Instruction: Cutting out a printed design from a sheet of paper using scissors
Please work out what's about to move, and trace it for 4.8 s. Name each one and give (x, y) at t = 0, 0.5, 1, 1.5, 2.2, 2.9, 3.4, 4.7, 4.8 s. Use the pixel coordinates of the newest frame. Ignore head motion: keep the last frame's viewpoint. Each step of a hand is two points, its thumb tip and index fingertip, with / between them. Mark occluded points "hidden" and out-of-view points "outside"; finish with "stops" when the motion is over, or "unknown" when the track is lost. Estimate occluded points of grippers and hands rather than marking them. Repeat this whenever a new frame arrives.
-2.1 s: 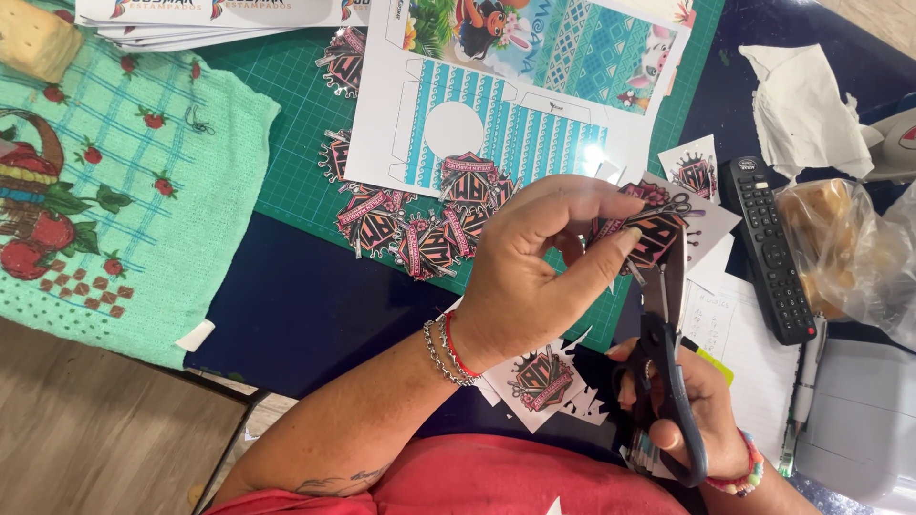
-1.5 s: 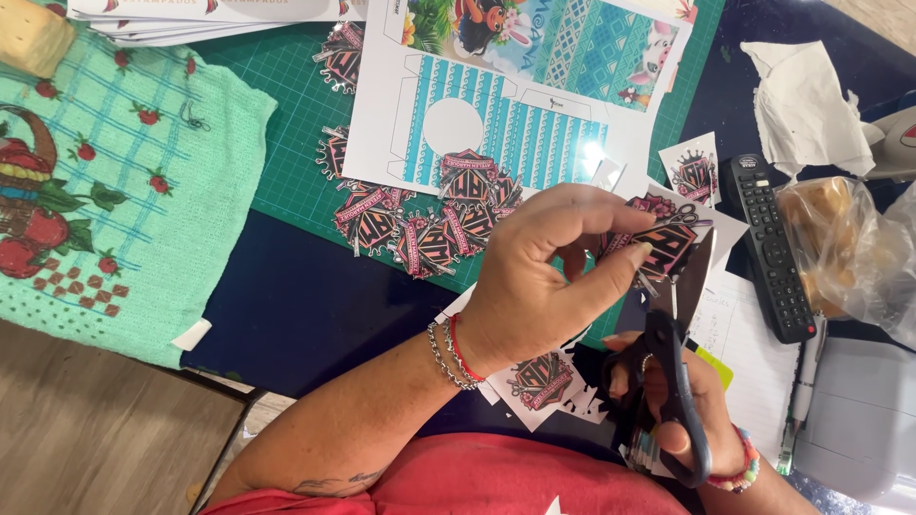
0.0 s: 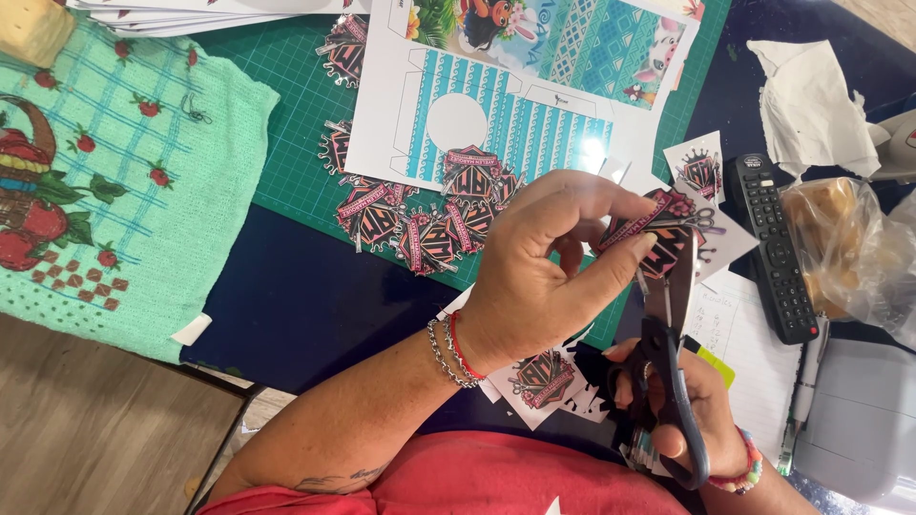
scissors with dark blue handles: (661, 346) (674, 347) (681, 343) (699, 341) (726, 344) (720, 343) (722, 343) (705, 339) (706, 340)
paper with pink and black crowned logo: (676, 240) (682, 250) (680, 257) (689, 263) (719, 296) (722, 299) (747, 308) (693, 288) (687, 272)
left hand: (642, 238)/(643, 221) (654, 261)/(662, 202) (652, 269)/(664, 196) (655, 257)/(657, 215) (674, 313)/(676, 286) (678, 328)/(694, 206) (684, 326)/(700, 266) (676, 309)/(671, 224) (665, 287)/(662, 217)
right hand: (675, 442)/(614, 358) (691, 447)/(615, 346) (692, 447)/(623, 346) (705, 450)/(634, 345) (709, 446)/(653, 339) (697, 437)/(654, 361) (692, 434)/(673, 433) (689, 434)/(674, 372) (687, 432)/(656, 352)

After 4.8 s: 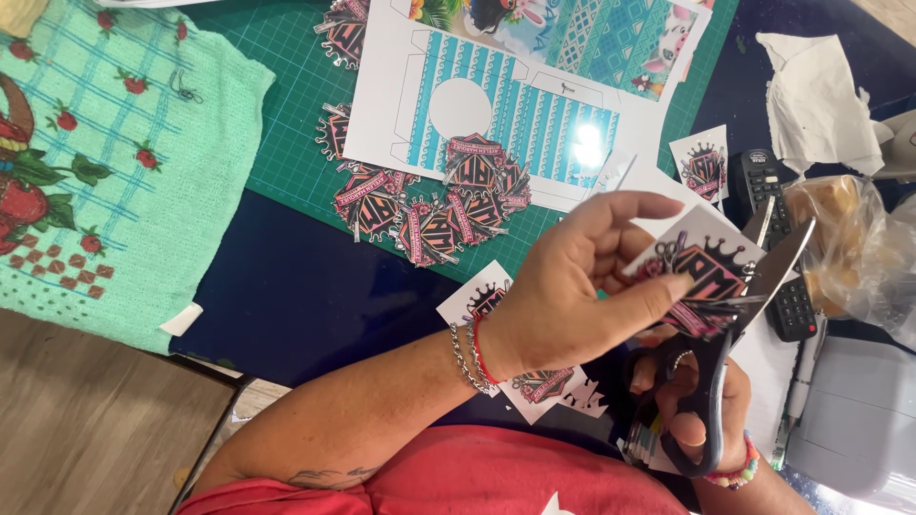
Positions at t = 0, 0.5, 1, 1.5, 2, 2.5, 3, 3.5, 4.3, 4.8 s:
scissors with dark blue handles: (713, 339) (706, 337) (709, 337) (708, 333) (697, 340) (687, 343) (683, 343) (673, 347) (672, 350) (681, 348)
paper with pink and black crowned logo: (704, 272) (697, 252) (703, 248) (709, 243) (713, 235) (707, 238) (704, 238) (709, 245) (716, 255) (716, 249)
left hand: (681, 286)/(680, 214) (669, 254)/(662, 187) (686, 278)/(683, 225) (686, 269)/(685, 234) (672, 250)/(675, 227) (677, 265)/(689, 214) (664, 260)/(687, 216) (667, 247)/(664, 217) (677, 265)/(677, 230) (677, 261)/(680, 234)
right hand: (693, 433)/(660, 350) (687, 431)/(673, 368) (694, 434)/(639, 333) (699, 436)/(645, 378) (690, 439)/(645, 352) (692, 444)/(627, 343) (690, 446)/(626, 347) (683, 447)/(623, 358) (687, 454)/(616, 353) (694, 454)/(626, 352)

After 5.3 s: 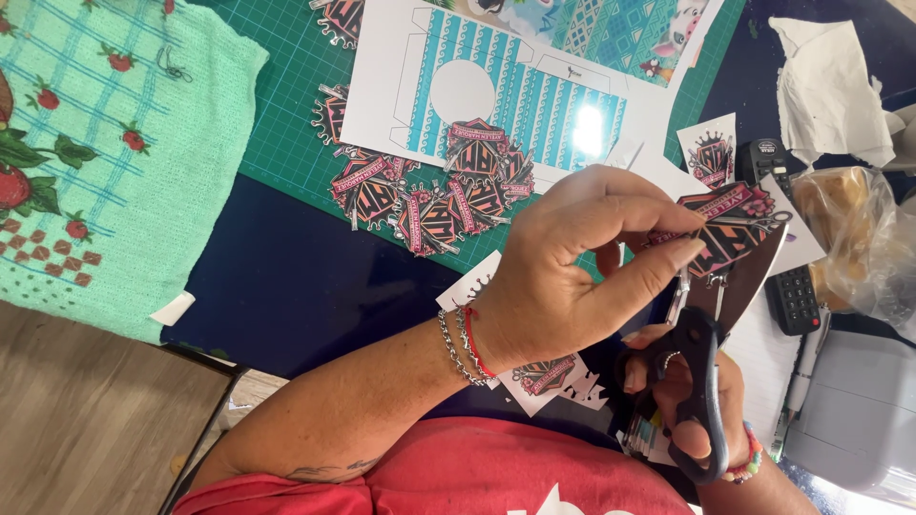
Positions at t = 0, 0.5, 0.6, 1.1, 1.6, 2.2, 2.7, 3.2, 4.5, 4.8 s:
scissors with dark blue handles: (698, 336) (701, 341) (702, 340) (714, 340) (733, 344) (749, 345) (746, 342) (746, 339) (727, 333) (735, 322)
paper with pink and black crowned logo: (736, 233) (738, 248) (738, 247) (729, 259) (737, 278) (748, 289) (765, 298) (790, 310) (718, 272) (730, 253)
left hand: (689, 252)/(692, 224) (691, 255)/(688, 242) (688, 257)/(696, 231) (682, 283)/(714, 203) (689, 264)/(691, 243) (702, 293)/(712, 259) (707, 318)/(725, 223) (713, 348)/(738, 249) (702, 295)/(695, 196) (704, 272)/(705, 200)
right hand: (700, 445)/(636, 341) (707, 456)/(634, 340) (706, 456)/(634, 341) (708, 457)/(643, 341) (719, 452)/(661, 338) (713, 448)/(662, 336) (703, 437)/(676, 354) (700, 433)/(658, 349) (686, 426)/(679, 368) (700, 423)/(688, 366)

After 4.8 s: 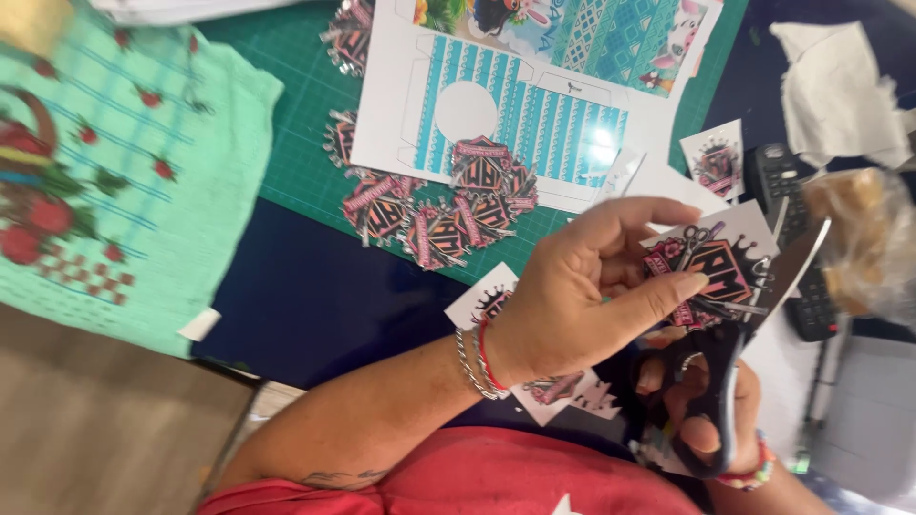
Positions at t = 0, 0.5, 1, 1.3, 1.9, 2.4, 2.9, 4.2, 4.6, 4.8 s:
scissors with dark blue handles: (730, 335) (722, 341) (709, 343) (707, 342) (696, 344) (680, 348) (663, 352) (679, 353) (686, 349) (690, 345)
paper with pink and black crowned logo: (716, 269) (717, 271) (721, 261) (724, 254) (720, 241) (715, 230) (712, 235) (717, 248) (713, 242) (710, 243)
left hand: (692, 288)/(690, 219) (687, 288)/(692, 226) (706, 289)/(705, 244) (703, 277)/(708, 231) (693, 270)/(702, 211) (671, 242)/(678, 213) (664, 231)/(670, 207) (677, 250)/(679, 229) (673, 251)/(687, 219) (672, 253)/(689, 196)
right hand: (699, 436)/(687, 379) (731, 439)/(660, 339) (717, 437)/(654, 346) (717, 438)/(651, 346) (713, 443)/(642, 355) (697, 445)/(631, 359) (680, 446)/(624, 365) (694, 452)/(627, 360) (697, 450)/(635, 360) (695, 449)/(634, 357)

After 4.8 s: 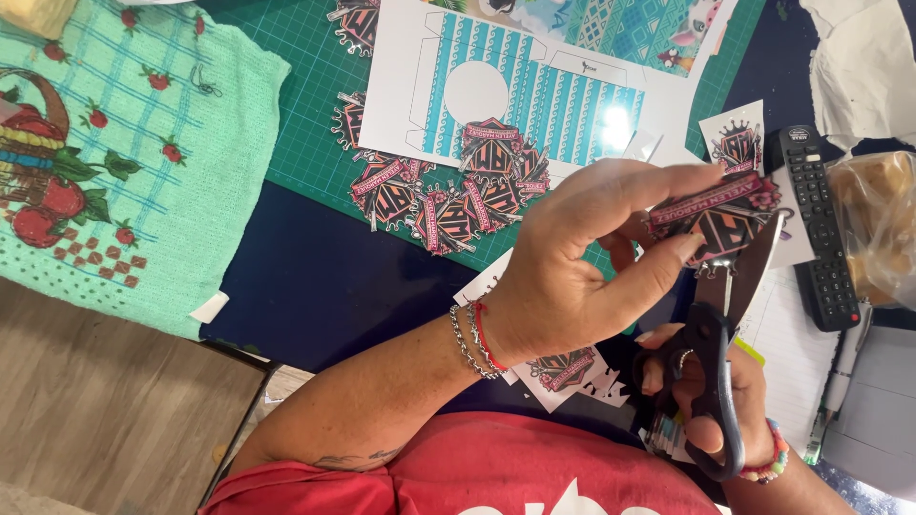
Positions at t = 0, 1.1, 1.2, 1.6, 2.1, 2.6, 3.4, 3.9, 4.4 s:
scissors with dark blue handles: (708, 332) (722, 336) (725, 334) (737, 334) (752, 338) (755, 335) (761, 327) stops
paper with pink and black crowned logo: (730, 226) (728, 249) (729, 251) (736, 266) (749, 285) (753, 285) (791, 298) (790, 298) (777, 284)
left hand: (689, 236)/(708, 176) (693, 243)/(703, 197) (690, 245)/(714, 186) (692, 270)/(718, 208) (706, 272)/(699, 253) (708, 274)/(709, 249) (718, 312)/(726, 266) (722, 314)/(721, 281) (719, 300)/(729, 241)
right hand: (710, 439)/(650, 343) (724, 447)/(656, 339) (727, 449)/(660, 338) (728, 452)/(661, 337) (733, 449)/(675, 339) (730, 447)/(676, 336) (719, 433)/(706, 358) (718, 430)/(697, 365) (716, 425)/(694, 350)

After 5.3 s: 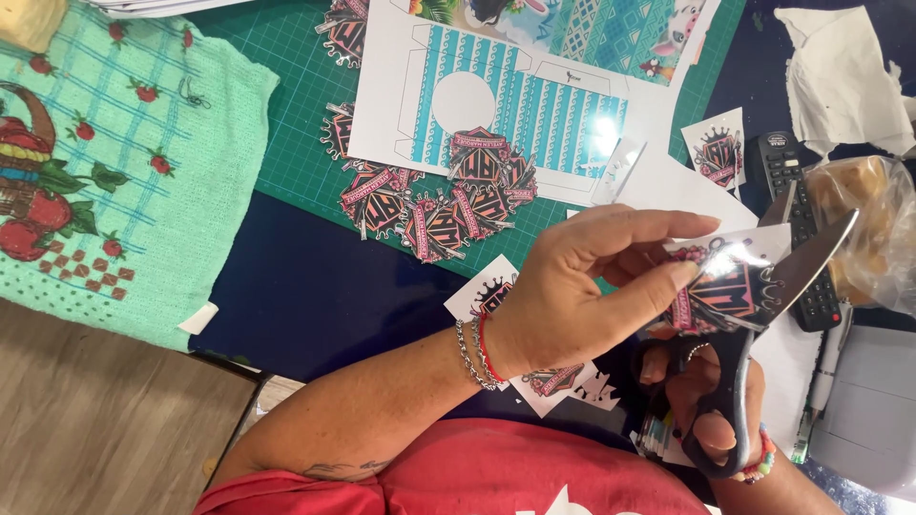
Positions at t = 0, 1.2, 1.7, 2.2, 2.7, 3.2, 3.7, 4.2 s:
scissors with dark blue handles: (741, 332) (715, 328) (697, 332) (696, 332) (687, 336) (677, 340) (685, 340) (686, 340)
paper with pink and black crowned logo: (726, 282) (699, 240) (697, 225) (700, 230) (718, 229) (721, 231) (722, 238) (720, 240)
left hand: (685, 273)/(706, 234) (694, 275)/(692, 211) (684, 258)/(687, 206) (676, 260)/(695, 212) (673, 252)/(676, 228) (672, 245)/(676, 212) (680, 259)/(687, 229) (678, 261)/(689, 222)
right hand: (720, 439)/(682, 340) (705, 433)/(661, 366) (695, 436)/(638, 340) (699, 435)/(638, 336) (691, 439)/(651, 368) (688, 446)/(632, 351) (699, 446)/(627, 339) (698, 443)/(633, 344)

